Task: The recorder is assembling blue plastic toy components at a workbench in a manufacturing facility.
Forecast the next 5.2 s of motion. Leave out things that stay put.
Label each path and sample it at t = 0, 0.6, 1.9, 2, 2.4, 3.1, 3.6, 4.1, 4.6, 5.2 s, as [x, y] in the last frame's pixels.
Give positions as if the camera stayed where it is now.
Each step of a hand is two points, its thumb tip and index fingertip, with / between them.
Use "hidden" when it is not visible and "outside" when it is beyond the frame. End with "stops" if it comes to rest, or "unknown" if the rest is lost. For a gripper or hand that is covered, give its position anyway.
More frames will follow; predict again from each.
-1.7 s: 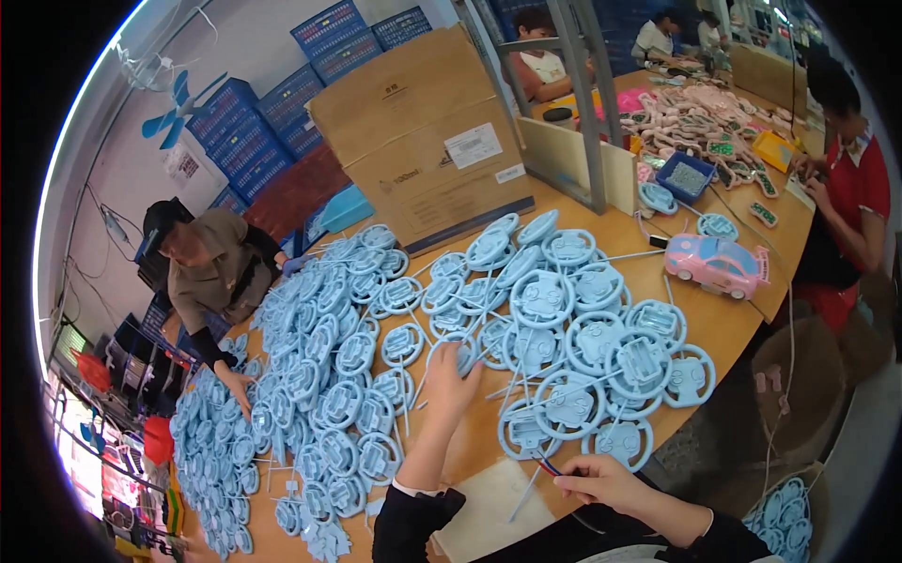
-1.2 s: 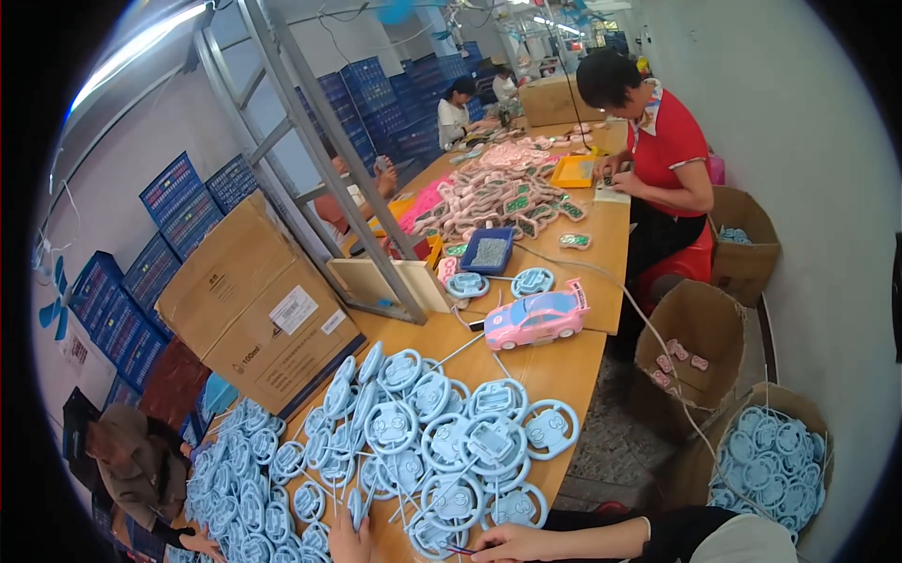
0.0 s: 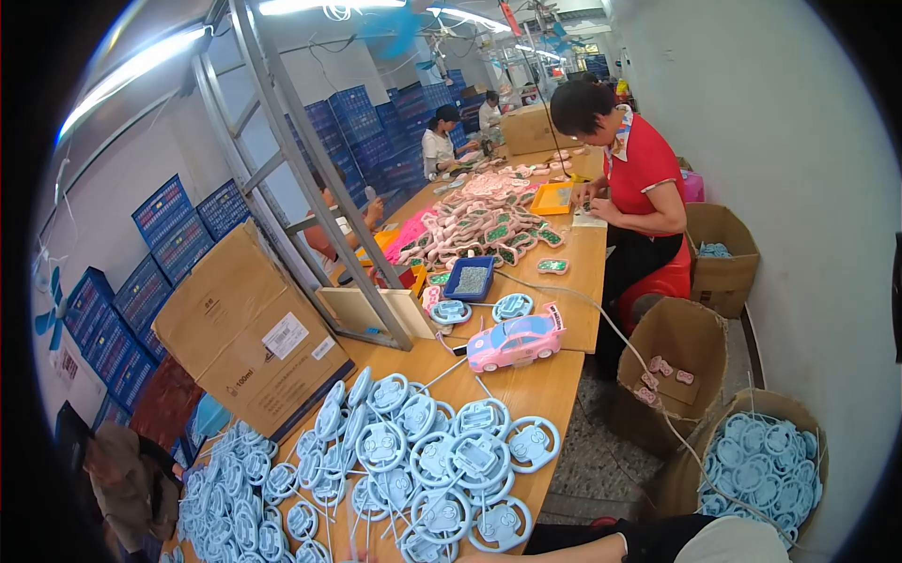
left hand: outside/[361, 562] outside/[396, 556] outside/[412, 559] outside/[411, 559] outside/[413, 561] outside/[419, 562] outside outside outside/[412, 559] outside
right hand: outside outside outside/[462, 545] outside/[463, 543] outside/[462, 544] outside/[462, 544] outside outside stops

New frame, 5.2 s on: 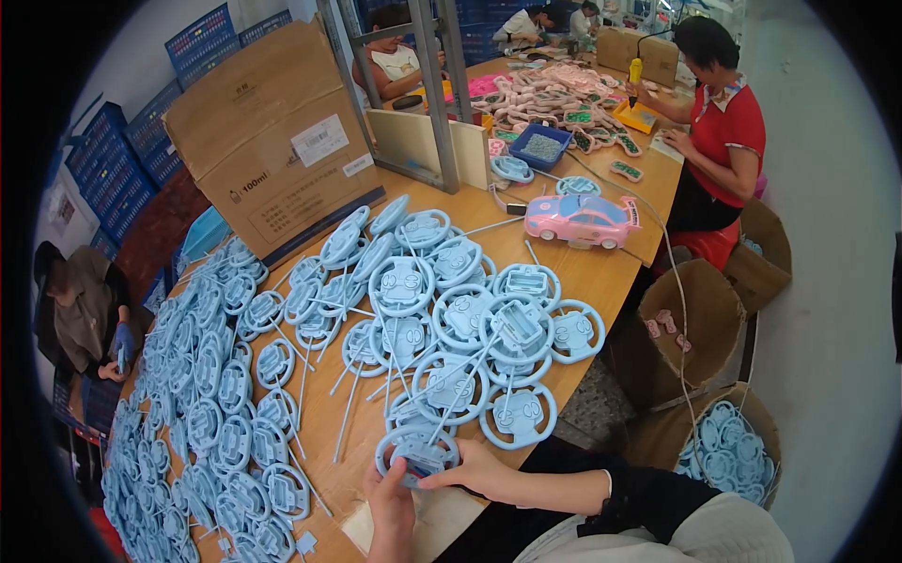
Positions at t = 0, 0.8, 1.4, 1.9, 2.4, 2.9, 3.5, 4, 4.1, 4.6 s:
blue toy steering wheel remote: [417, 455] [156, 385] hidden hidden hidden hidden hidden hidden hidden hidden
blue toy steering wheel remote: [366, 348] [366, 348] [361, 354] [355, 401] [358, 466] [345, 480] [371, 483] [402, 461] stops
test probe with red and blue wires: [419, 474] [424, 480] [428, 476] [430, 471] [432, 472] [438, 459] [398, 496] [413, 474] stops
left hand: [399, 460]/[400, 442] [169, 388]/[164, 390] [338, 350]/[333, 353] [337, 453]/[332, 449] [344, 483]/[367, 436] [354, 513]/[344, 486] [332, 465]/[347, 467] [374, 440]/[383, 441] [373, 440]/[384, 441] [383, 443]/[393, 444]
right hand: [424, 484]/[419, 458] [437, 485]/[442, 482] [439, 488]/[439, 484] [442, 485]/[441, 480] [446, 485]/[445, 481] [451, 474]/[450, 471] [416, 503]/[420, 479] [428, 479]/[433, 456] stops

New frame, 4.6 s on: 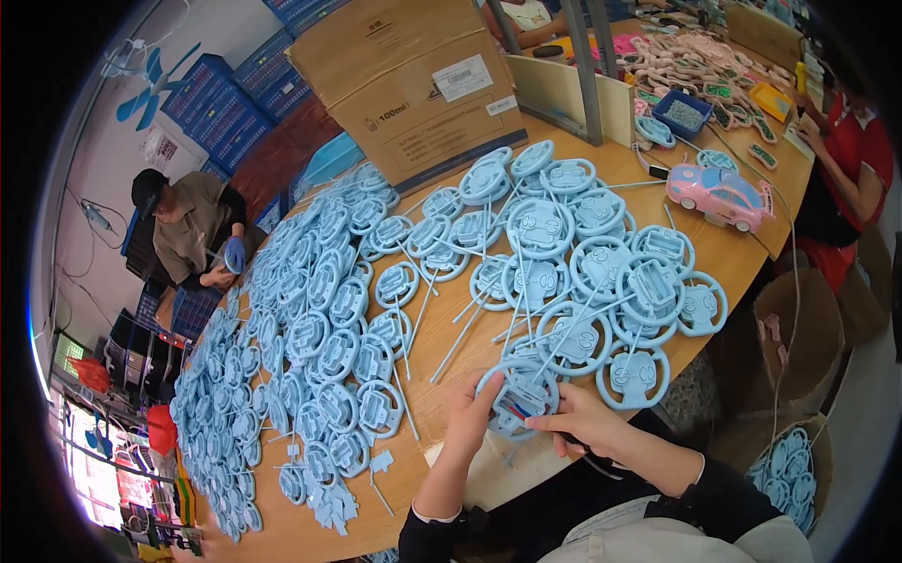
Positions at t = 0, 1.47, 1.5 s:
blue toy steering wheel remote: [517, 400] [536, 396] [536, 397]
left hand: [498, 376]/[507, 379] [512, 400]/[516, 382] [511, 400]/[515, 382]

